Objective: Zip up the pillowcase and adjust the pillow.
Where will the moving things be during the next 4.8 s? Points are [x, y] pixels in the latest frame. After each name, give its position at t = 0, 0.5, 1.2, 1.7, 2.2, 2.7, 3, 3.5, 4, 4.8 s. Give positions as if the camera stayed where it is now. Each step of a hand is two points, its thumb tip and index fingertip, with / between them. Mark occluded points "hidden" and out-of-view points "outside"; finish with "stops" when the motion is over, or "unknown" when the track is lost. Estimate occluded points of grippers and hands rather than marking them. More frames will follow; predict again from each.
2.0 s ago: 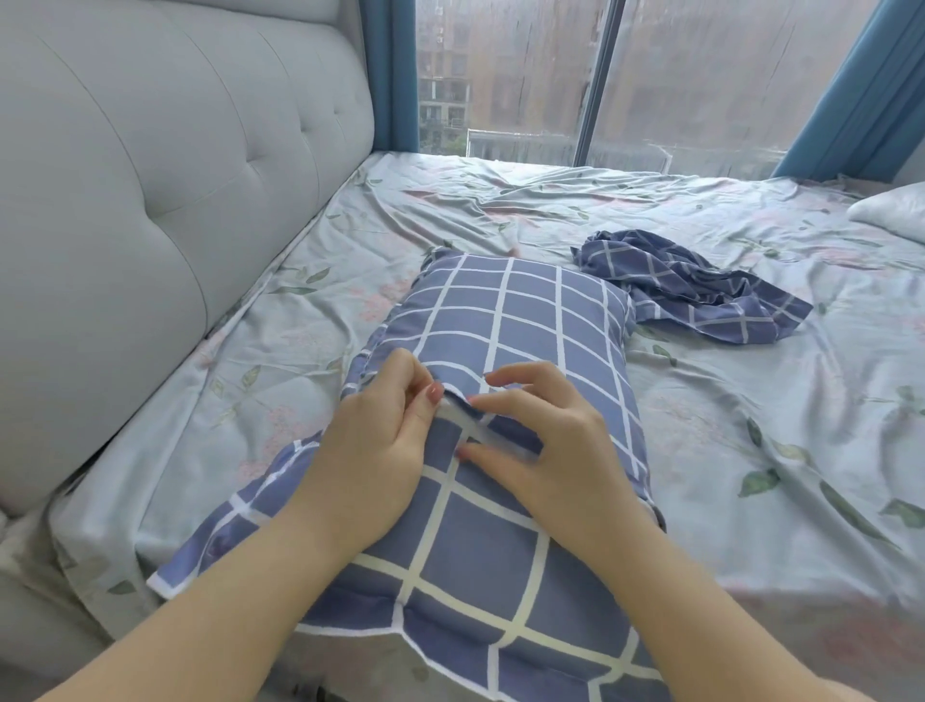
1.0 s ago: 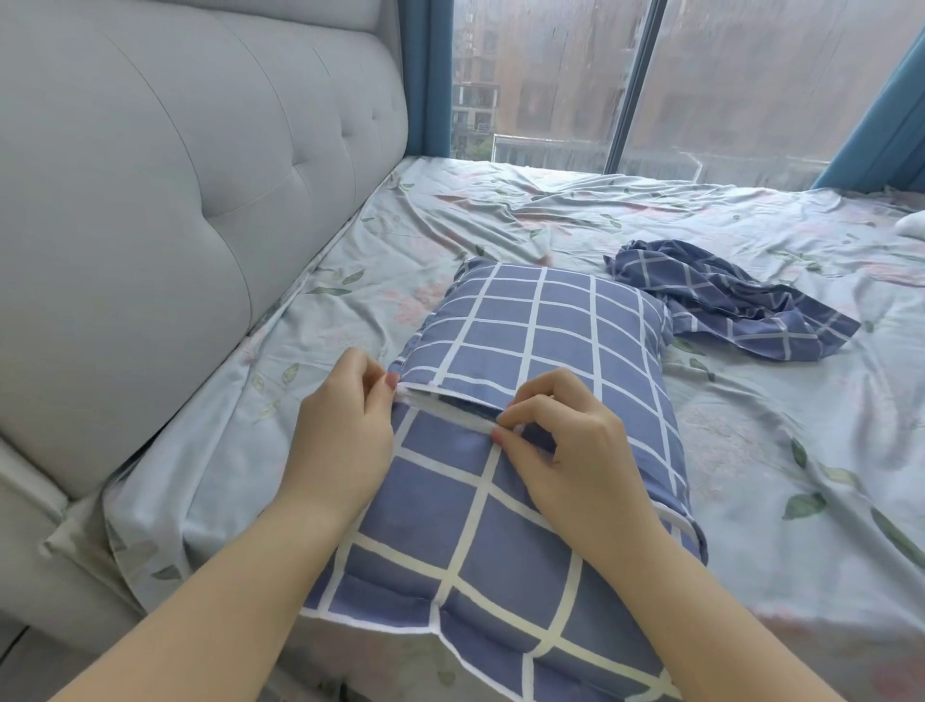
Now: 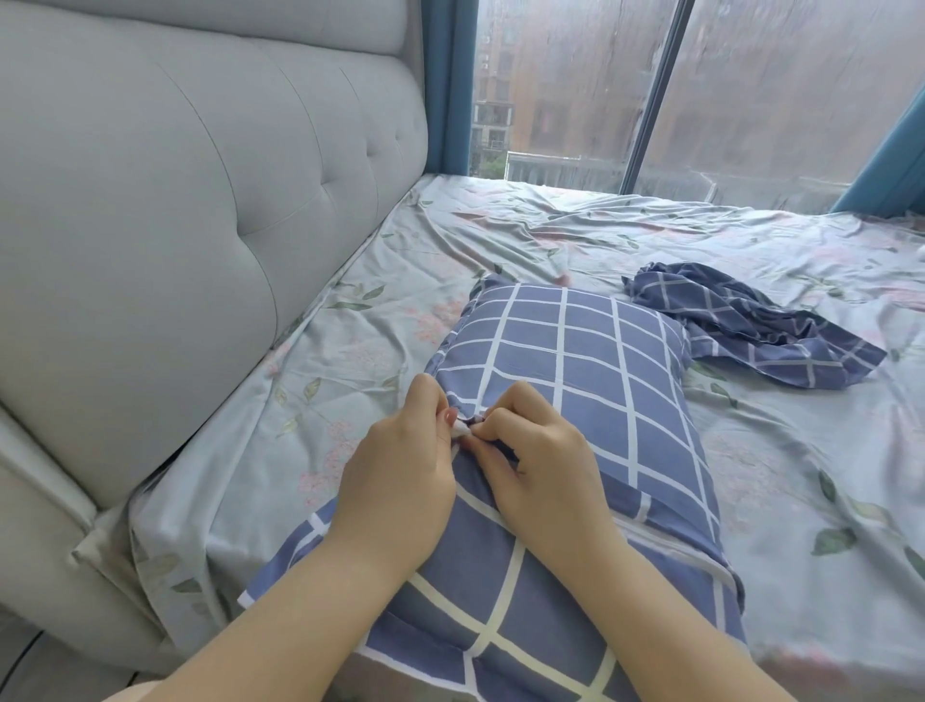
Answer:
pillow in blue checked pillowcase: [549, 431] [543, 437] [533, 440] [527, 441] [530, 447] [569, 460] [571, 468] [558, 466] [566, 468] [553, 461]
left hand: [450, 400]/[440, 423] [401, 421]/[394, 448] [410, 450]/[409, 420] [392, 437]/[402, 437] [343, 448]/[397, 442] [525, 485]/[551, 469] [517, 476]/[493, 411] [487, 458]/[398, 417] [501, 489]/[462, 419] [489, 473]/[426, 415]
right hand: [471, 424]/[482, 444] [480, 430]/[490, 442] [477, 457]/[456, 427] [503, 458]/[485, 419] [583, 518]/[574, 503] [668, 568]/[709, 584] [697, 592]/[711, 572] [752, 529]/[738, 511] [621, 554]/[624, 475] [601, 473]/[660, 435]

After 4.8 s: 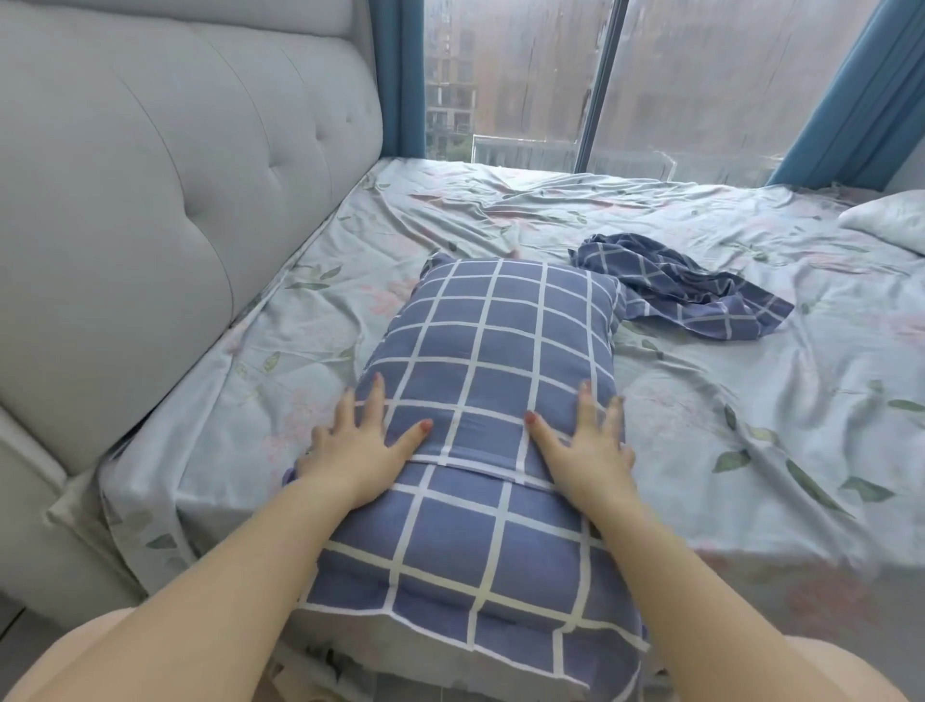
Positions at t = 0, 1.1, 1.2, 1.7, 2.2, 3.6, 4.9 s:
pillow in blue checked pillowcase: [488, 405] [490, 367] [488, 359] [471, 371] [462, 347] [435, 383] [424, 371]
left hand: [430, 417]/[376, 375] [399, 371]/[400, 363] [370, 378]/[396, 373] [363, 370]/[369, 371] [300, 319]/[317, 321] [261, 365]/[265, 381] [389, 431]/[377, 429]
right hand: [528, 411]/[582, 379] [599, 406]/[566, 381] [607, 439]/[562, 400] [546, 472]/[535, 416] [531, 428]/[522, 394] [429, 501]/[434, 486] [394, 455]/[396, 436]

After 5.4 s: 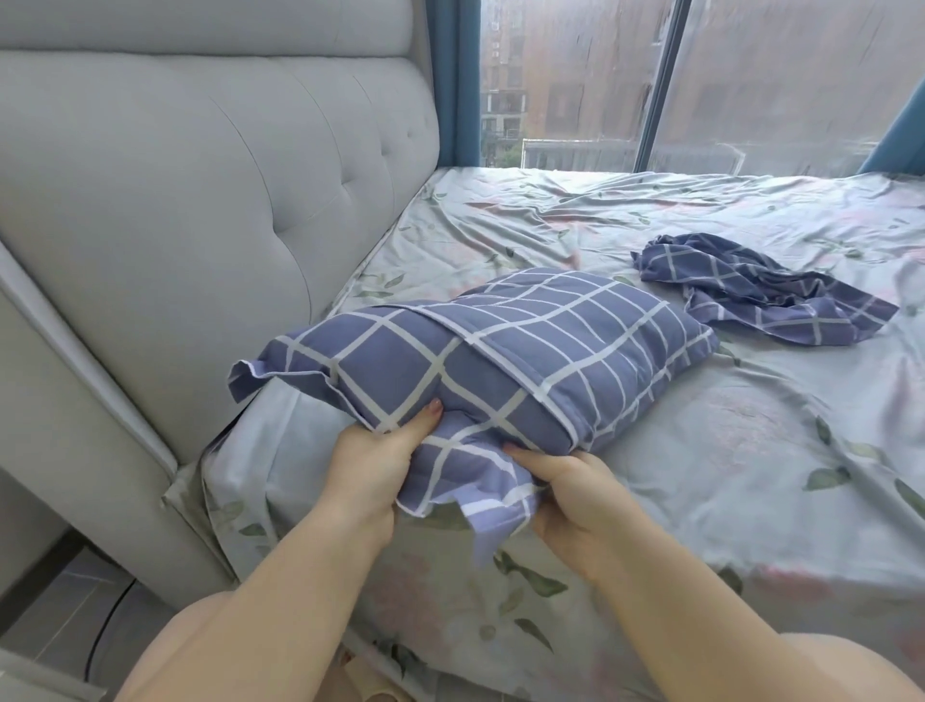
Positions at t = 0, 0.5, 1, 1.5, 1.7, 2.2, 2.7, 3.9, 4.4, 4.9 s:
pillow in blue checked pillowcase: [494, 365] [488, 370] [493, 381] [528, 338] [599, 330] [550, 413] [546, 419] [541, 420] [542, 404] [549, 413]
left hand: [444, 406]/[435, 401] [442, 437]/[429, 420] [403, 388]/[436, 415] [384, 343]/[375, 334] [380, 307]/[362, 313] [482, 343]/[469, 320] [512, 360]/[503, 330] [497, 383]/[489, 355] [499, 371]/[486, 338] [471, 401]/[461, 365]
right hand: [499, 453]/[495, 431] [470, 463]/[473, 438] [585, 361]/[553, 403] [592, 338]/[598, 321] [613, 377]/[606, 362] [639, 315]/[617, 330] [568, 376]/[575, 346] [555, 393]/[565, 363] [547, 381]/[562, 346] [602, 417]/[610, 376]

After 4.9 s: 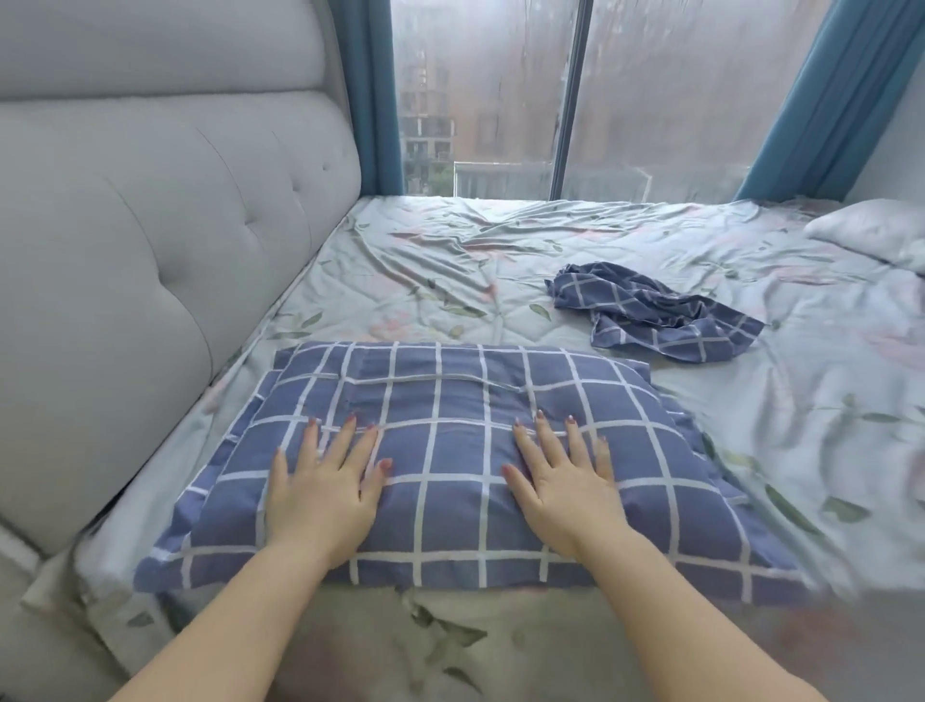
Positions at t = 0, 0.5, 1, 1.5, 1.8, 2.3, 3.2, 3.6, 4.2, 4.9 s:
pillow in blue checked pillowcase: [460, 456] [460, 455] [472, 452] [462, 455] [458, 454] [459, 457] [466, 453] [465, 454] [464, 454] [463, 432]
left hand: [380, 452]/[371, 413] [401, 418]/[392, 384] [461, 416]/[464, 380] [342, 416]/[286, 407] [415, 335]/[410, 313] [375, 388]/[349, 365] [386, 446]/[362, 403] [384, 459]/[373, 422] [318, 593]/[309, 447] [266, 499]/[235, 446]
right hand: [508, 457]/[517, 412] [576, 422]/[582, 397] [509, 421]/[508, 383] [570, 393]/[620, 386] [431, 350]/[428, 334] [552, 392]/[566, 375] [540, 441]/[549, 406] [485, 473]/[482, 439] [586, 551]/[592, 433] [641, 511]/[674, 429]

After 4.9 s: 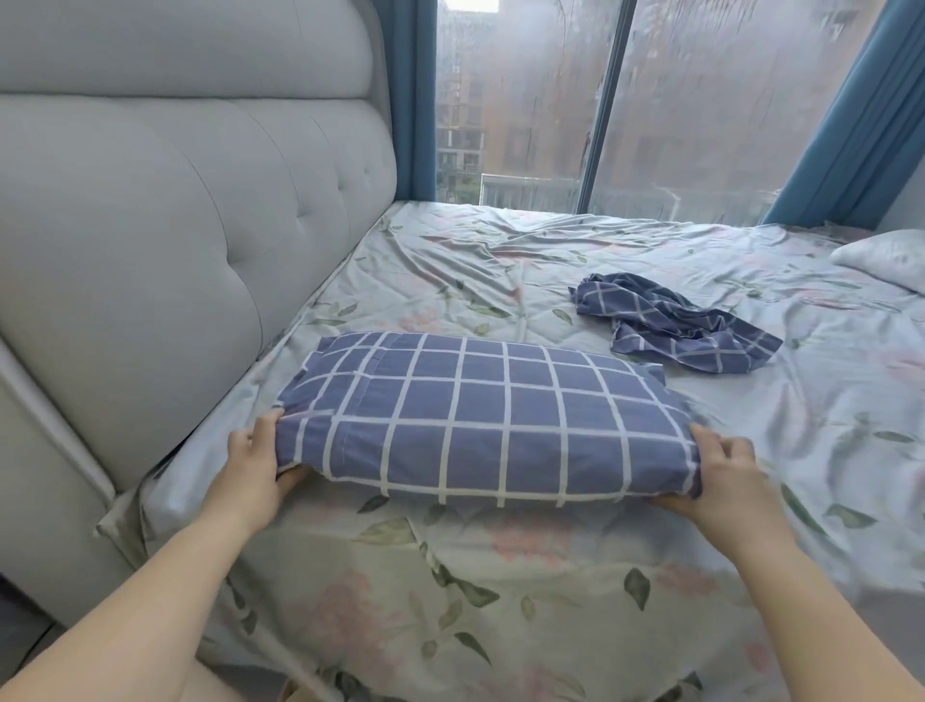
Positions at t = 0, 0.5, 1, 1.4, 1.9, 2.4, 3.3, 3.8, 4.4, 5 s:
pillow in blue checked pillowcase: [488, 412] [524, 362] [486, 472] [506, 460] [456, 435] [452, 433] [460, 440] stops
left hand: [308, 459]/[283, 410] [226, 313]/[219, 302] [325, 374]/[310, 384] [298, 368]/[321, 385] [300, 351]/[323, 367] [297, 363]/[328, 376] [337, 372]/[346, 380] [342, 380]/[346, 371] [337, 377]/[349, 381] [345, 381]/[345, 378]
right hand: [650, 498]/[686, 425] [805, 291]/[821, 287] [580, 360]/[605, 326] [467, 428]/[471, 384] [320, 374]/[320, 350] [345, 374]/[350, 386] [361, 393]/[342, 366] [371, 397]/[356, 376] [366, 404]/[350, 375] [369, 406]/[351, 376]

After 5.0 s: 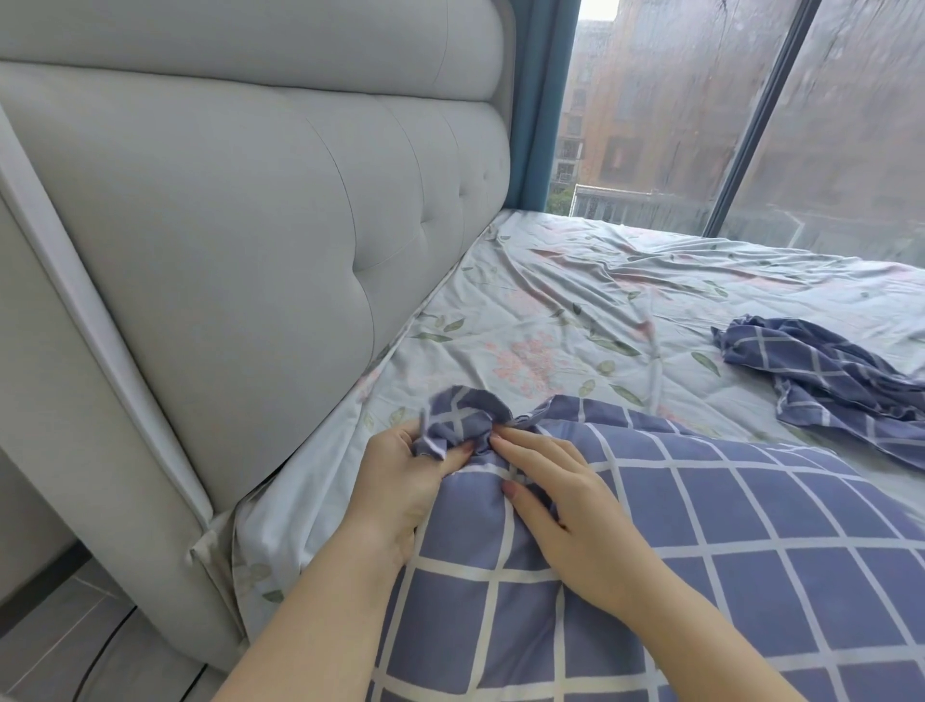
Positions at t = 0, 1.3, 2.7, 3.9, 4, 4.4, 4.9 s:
pillow in blue checked pillowcase: [643, 557] [649, 560] [679, 562] [703, 577] [695, 572] [686, 577] [657, 557]
left hand: [479, 438]/[478, 433] [459, 431]/[445, 413] [477, 472]/[455, 495] [460, 539]/[449, 529] [428, 564]/[421, 547] [564, 461]/[562, 412] [569, 443]/[553, 401]
right hand: [507, 478]/[487, 433] [504, 481]/[484, 428] [625, 520]/[631, 466] [540, 593]/[542, 502] [551, 603]/[536, 521] [634, 504]/[632, 448] [760, 493]/[776, 467]

